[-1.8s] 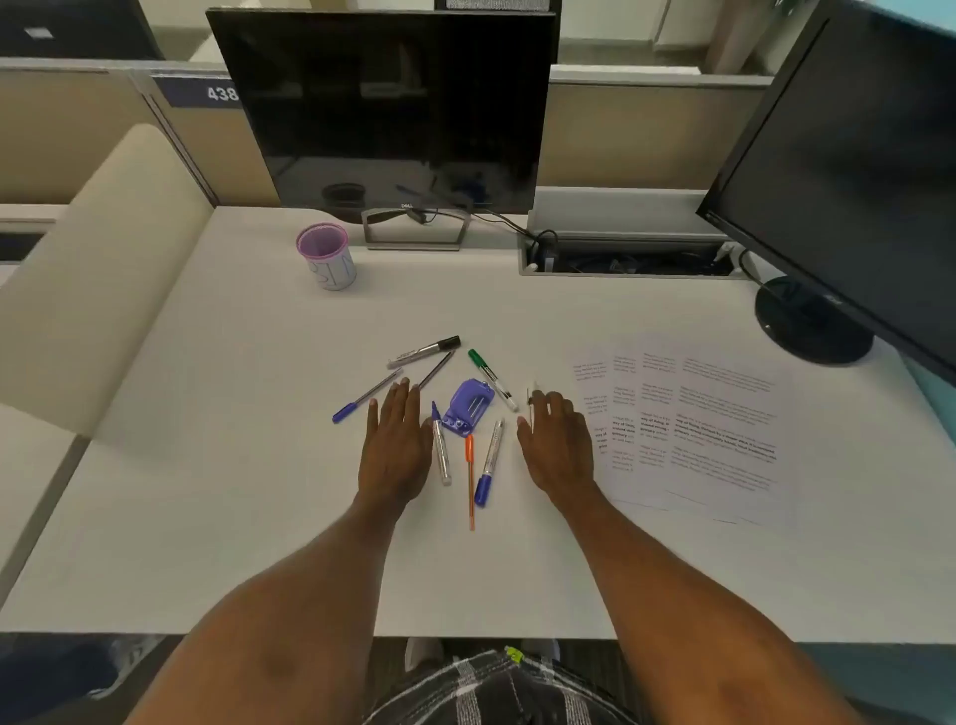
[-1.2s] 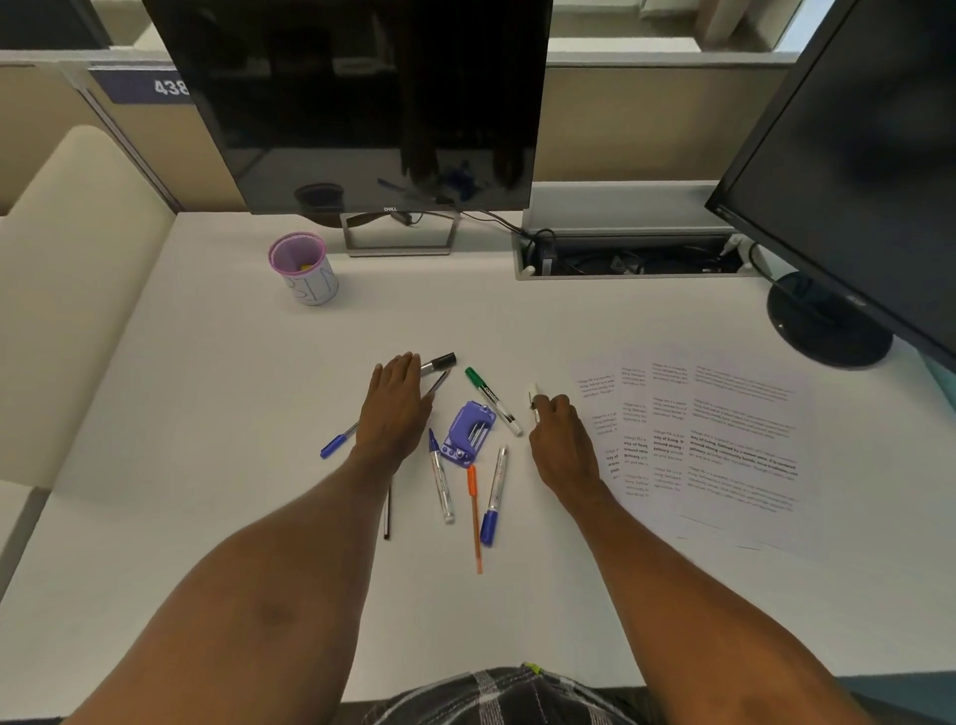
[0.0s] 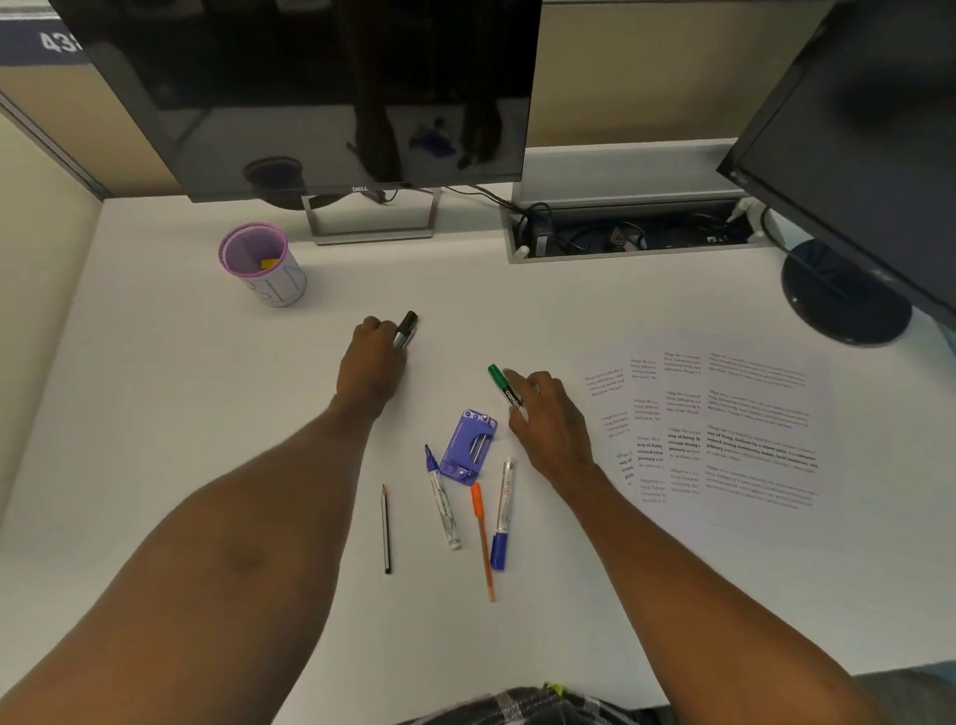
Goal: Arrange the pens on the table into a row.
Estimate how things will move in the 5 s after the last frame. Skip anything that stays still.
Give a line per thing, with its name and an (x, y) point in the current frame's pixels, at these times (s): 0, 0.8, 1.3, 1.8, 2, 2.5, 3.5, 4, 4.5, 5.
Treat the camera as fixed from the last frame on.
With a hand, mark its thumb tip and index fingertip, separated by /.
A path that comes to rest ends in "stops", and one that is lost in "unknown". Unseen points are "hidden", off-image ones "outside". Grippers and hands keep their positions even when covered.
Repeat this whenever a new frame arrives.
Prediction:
blue-capped ballpoint pen: hidden (319, 511) hidden hidden hidden hidden (338, 591) (261, 528) (242, 486) (235, 474)
black-capped marker: (403, 332) (335, 400) (329, 436) (376, 481) (386, 479) (380, 490) hidden hidden hidden hidden
dark pencil: hidden hidden (341, 439) (387, 462) (397, 479) (389, 476) (342, 429) (270, 383) (244, 351) (248, 385)
thin silver and black pen: (385, 529) (385, 529) (385, 529) (409, 516) (421, 537) hidden hidden hidden hidden (261, 442)
white pen with pointed blue cap: (442, 498) (442, 498) (442, 498) (442, 498) (440, 498) (409, 514) (363, 456) (289, 411) (272, 386) (261, 372)
orange pen: (484, 541) (484, 541) (480, 525) (471, 527) (466, 535) (439, 547) hidden hidden hidden (274, 405)
blue-capped marker: (503, 514) (503, 514) (497, 509) (479, 528) (476, 540) (449, 553) hidden hidden hidden hidden
green-capped marker: (509, 392) (517, 464) (515, 489) (490, 502) (485, 511) (453, 519) hidden hidden (302, 372) (280, 363)
left hand: (397, 351)/(391, 342) (338, 425)/(334, 385) (339, 479)/(325, 432) (397, 514)/(394, 468) (432, 527)/(427, 480) (411, 544)/(409, 502) (357, 480)/(350, 441) (276, 426)/(274, 392) (259, 389)/(247, 356) (234, 386)/(234, 356)
right hand: (516, 405)/(515, 368) (509, 491)/(520, 440) (482, 528)/(510, 475) (465, 556)/(483, 499) (457, 566)/(476, 509) (433, 576)/(449, 517) (359, 519)/(377, 465) (291, 460)/(305, 414) (272, 419)/(286, 380) (251, 401)/(270, 354)

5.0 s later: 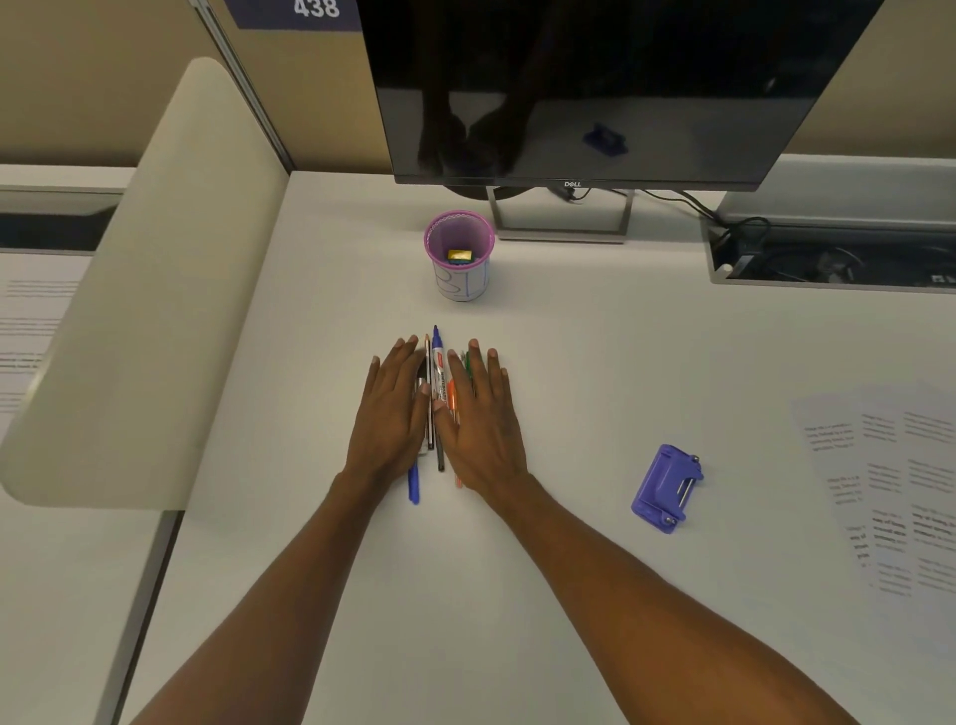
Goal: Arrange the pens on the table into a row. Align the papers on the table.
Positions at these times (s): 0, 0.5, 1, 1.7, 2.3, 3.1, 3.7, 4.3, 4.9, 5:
blue-capped ballpoint pen: (414, 475) hidden hidden hidden (411, 431) stops
dark pencil: (429, 381) (428, 360) (428, 348) (429, 383) stops
orange pen: (453, 407) (455, 430) (449, 399) (452, 426) stops
green-capped marker: (466, 363) (472, 380) (467, 357) (475, 387) stops
stack of printed papers: (935, 508) (935, 508) (935, 508) (935, 508) (935, 508) (935, 508) (922, 507) (880, 499) stops
left hand: (425, 383)/(419, 349) (441, 422)/(425, 375) (447, 405)/(429, 357) (455, 457)/(442, 405) (663, 537)/(663, 485) outside (949, 531)/(903, 495) (940, 516)/(908, 493) (955, 501)/(942, 504) (951, 499)/(920, 486)
right hand: (435, 400)/(458, 352) (467, 435)/(485, 387) (445, 418)/(471, 369) (479, 464)/(505, 407) (713, 548)/(735, 507) outside outside outside outside outside

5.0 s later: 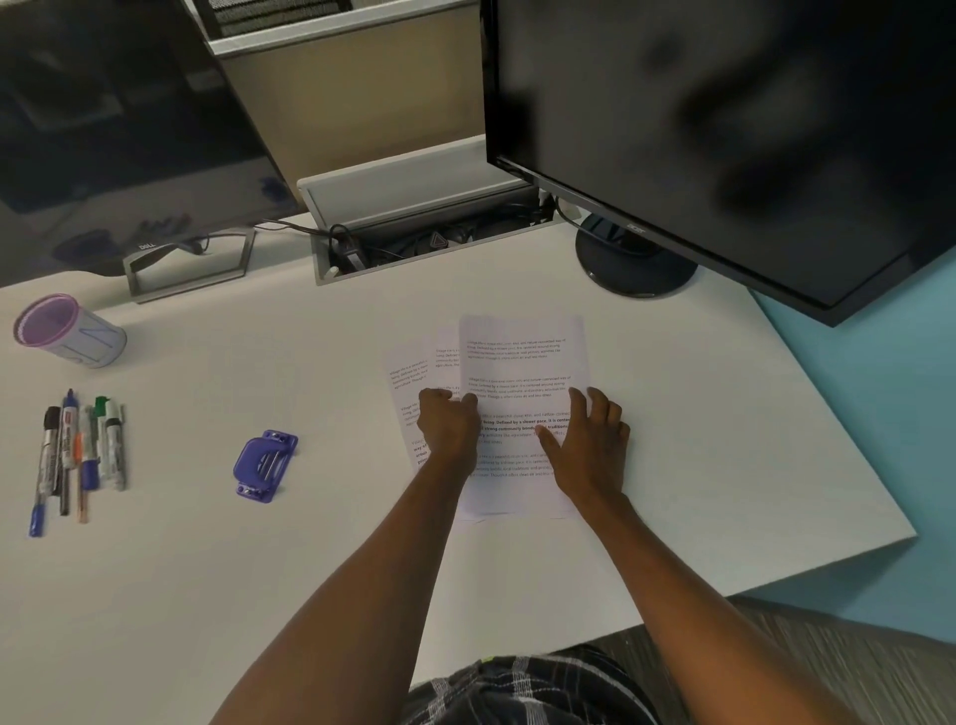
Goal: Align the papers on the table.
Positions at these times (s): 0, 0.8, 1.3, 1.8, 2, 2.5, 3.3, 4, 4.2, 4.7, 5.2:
stack of printed papers: (523, 411) (516, 389) (518, 354) (516, 369) (513, 373) (510, 376) (465, 407) (408, 441) (408, 443) (414, 445) (419, 447)
printed paper sheet: (445, 366) (445, 366) (445, 366) (445, 366) (445, 366) (445, 366) (481, 387) (511, 404) (511, 404) (517, 405) (520, 405)
left hand: (469, 398)/(453, 396) (449, 394)/(457, 393) (451, 366)/(463, 351) (464, 386)/(471, 367) (465, 389)/(469, 369) (461, 398)/(468, 380) (390, 408)/(403, 402) (344, 442)/(355, 434) (343, 444)/(355, 437) (348, 444)/(360, 437) (352, 448)/(364, 437)
right hand: (542, 427)/(576, 394) (577, 372)/(600, 359) (572, 370)/(573, 357) (554, 389)/(562, 370) (547, 393)/(557, 373) (539, 400)/(549, 380) (495, 424)/(499, 408) (508, 424)/(559, 409) (511, 426)/(557, 407) (512, 425)/(555, 408) (540, 393)/(555, 377)

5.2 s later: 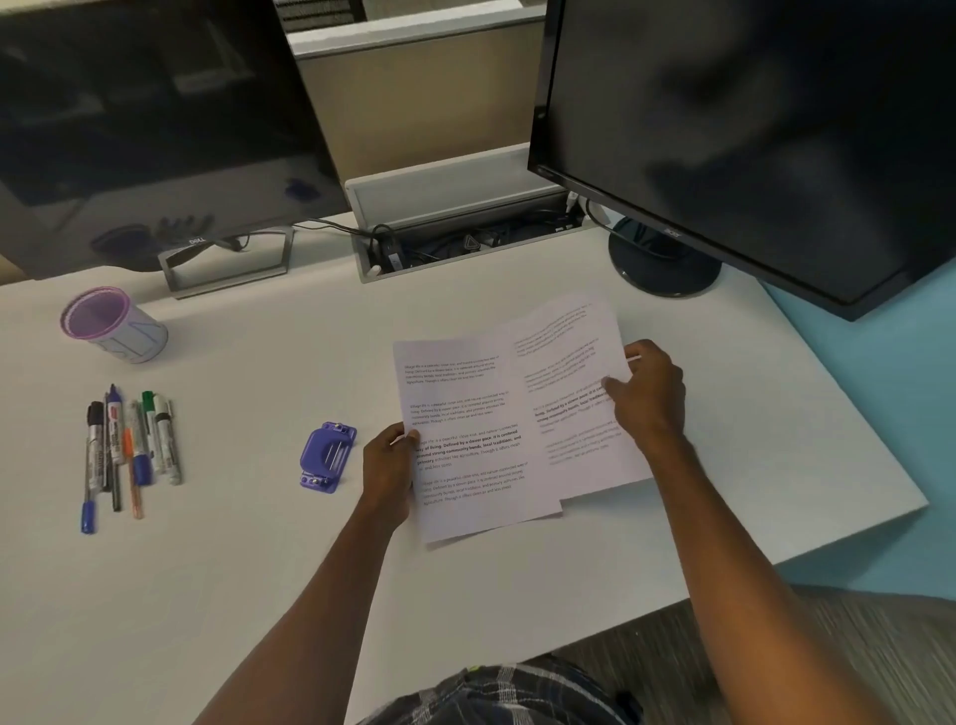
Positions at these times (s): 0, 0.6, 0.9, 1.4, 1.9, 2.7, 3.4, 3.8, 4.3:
stack of printed papers: (474, 437) (436, 446) (478, 437) (470, 435) (470, 438) (472, 435) (461, 442) (477, 435) (469, 435)
printed paper sheet: (572, 395) (511, 388) (477, 430) (467, 432) (468, 435) (470, 434) (459, 442) hidden hidden
printed paper sheet: (695, 504) (695, 504) (695, 504) (695, 504) (523, 382) (527, 392) (534, 377) (446, 445) (432, 442)
right hand: (605, 380)/(619, 365) (552, 380)/(565, 369) (517, 419)/(528, 410) (507, 424)/(520, 413) (540, 398)/(582, 379) (541, 404)/(568, 387) (576, 354)/(593, 334) (512, 423)/(523, 405) (500, 433)/(514, 410)

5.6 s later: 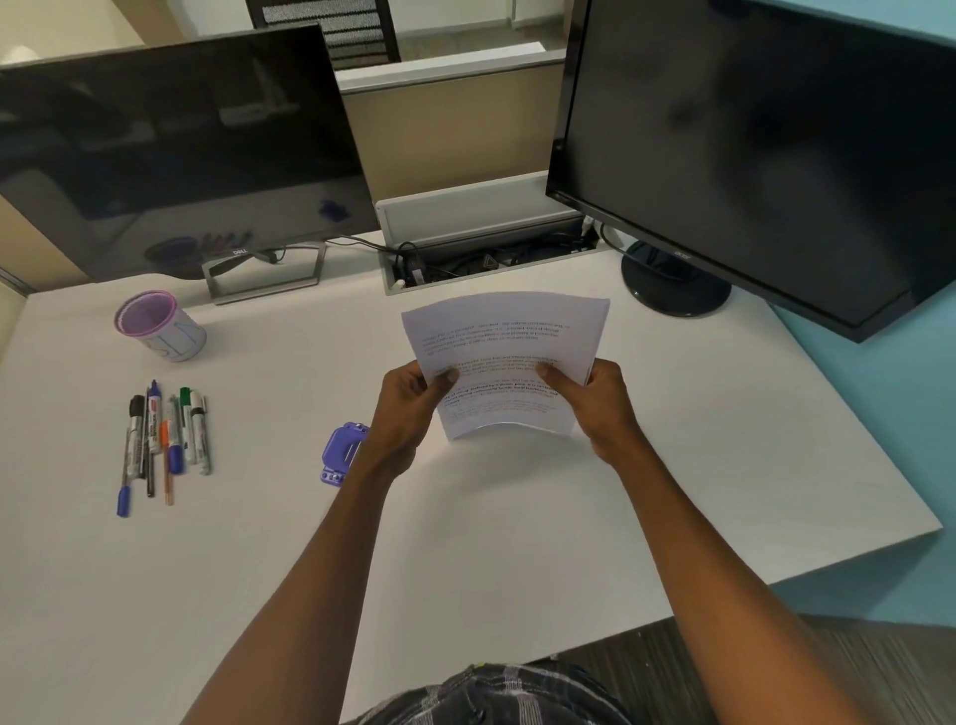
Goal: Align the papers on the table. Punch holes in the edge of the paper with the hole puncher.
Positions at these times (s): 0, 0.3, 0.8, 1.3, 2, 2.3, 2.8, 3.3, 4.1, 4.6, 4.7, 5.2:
stack of printed papers: (506, 368) (510, 370) (504, 356) (466, 312) (517, 372) (522, 386) (521, 388) (510, 386) (484, 401) (462, 441) (463, 449) (463, 472)
left hand: (454, 370)/(462, 356) (463, 373)/(473, 358) (469, 364)/(471, 348) (451, 359)/(441, 337) (436, 384)/(441, 377) (445, 393)/(446, 384) (446, 404)/(446, 392) (446, 376)/(450, 372) (419, 402)/(435, 399) (380, 423)/(392, 422) (352, 420)/(362, 413) (339, 442)/(340, 444)
right hand: (539, 364)/(542, 354) (536, 376)/(546, 354) (537, 381)/(541, 363) (533, 377)/(538, 354) (587, 375)/(593, 361) (593, 385)/(600, 371) (591, 397)/(595, 384) (536, 382)/(543, 309) (526, 393)/(525, 383) (507, 437)/(504, 426) (508, 443)/(504, 433) (502, 466)/(498, 458)

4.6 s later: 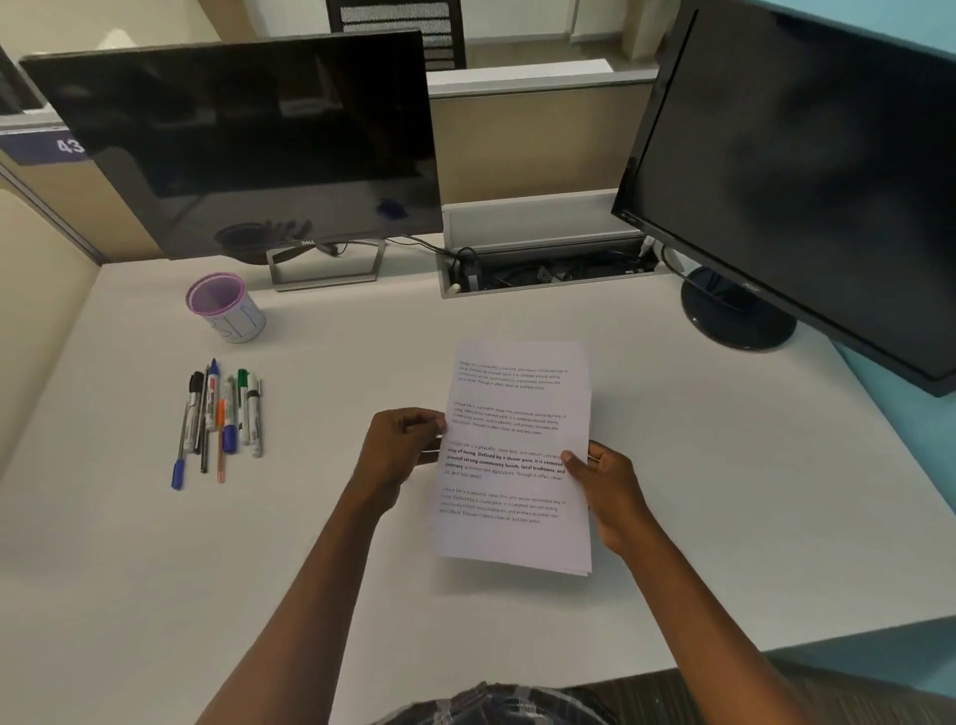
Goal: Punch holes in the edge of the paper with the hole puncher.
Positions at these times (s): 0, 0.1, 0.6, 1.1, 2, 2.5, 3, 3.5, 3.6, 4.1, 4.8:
purple hole puncher: (404, 448) (404, 448) (393, 448) (381, 445) (369, 443) (371, 443) (370, 444) (371, 443) stops
stack of printed papers: (517, 453) (515, 461) (509, 484) (493, 465) (471, 443) (471, 435) (471, 433) (452, 437) stops
left hand: (438, 426)/(448, 427) (409, 420)/(420, 414) (390, 440)/(389, 441) (384, 441)/(380, 453) (374, 441)/(371, 466) (375, 440)/(371, 464) (376, 441)/(370, 462) (376, 441)/(374, 458) (376, 443)/(374, 459) (384, 441)/(369, 456) (385, 447)/(366, 455)
right hand: (563, 454)/(559, 443) (562, 461)/(557, 450) (551, 483)/(546, 473) (532, 463)/(529, 453) (507, 437)/(504, 427) (507, 430)/(505, 420) (507, 430)/(506, 419) (489, 429)/(486, 420) (490, 429)/(486, 421) (488, 429)/(488, 429) (495, 435)/(492, 428)

